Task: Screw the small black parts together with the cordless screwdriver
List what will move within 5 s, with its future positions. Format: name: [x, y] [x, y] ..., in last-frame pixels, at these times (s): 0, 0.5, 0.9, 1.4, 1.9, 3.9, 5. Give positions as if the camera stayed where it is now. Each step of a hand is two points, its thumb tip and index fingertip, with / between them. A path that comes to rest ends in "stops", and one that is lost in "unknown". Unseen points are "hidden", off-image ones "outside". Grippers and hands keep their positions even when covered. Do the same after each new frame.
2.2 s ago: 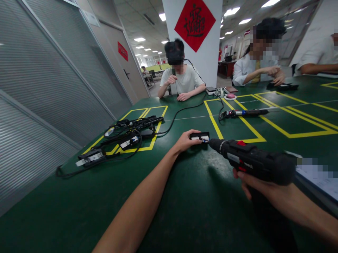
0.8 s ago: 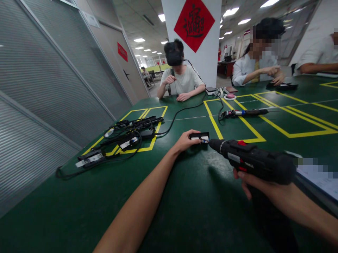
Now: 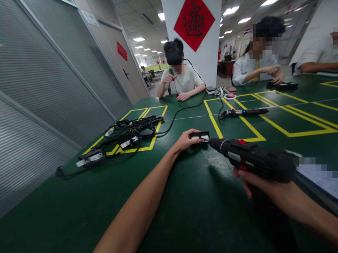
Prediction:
right hand: [239, 169]/[247, 191] [239, 170]/[250, 194] [239, 170]/[250, 193] [239, 169]/[249, 192] [239, 169]/[247, 190] [240, 172]/[242, 186] [238, 172]/[249, 194]

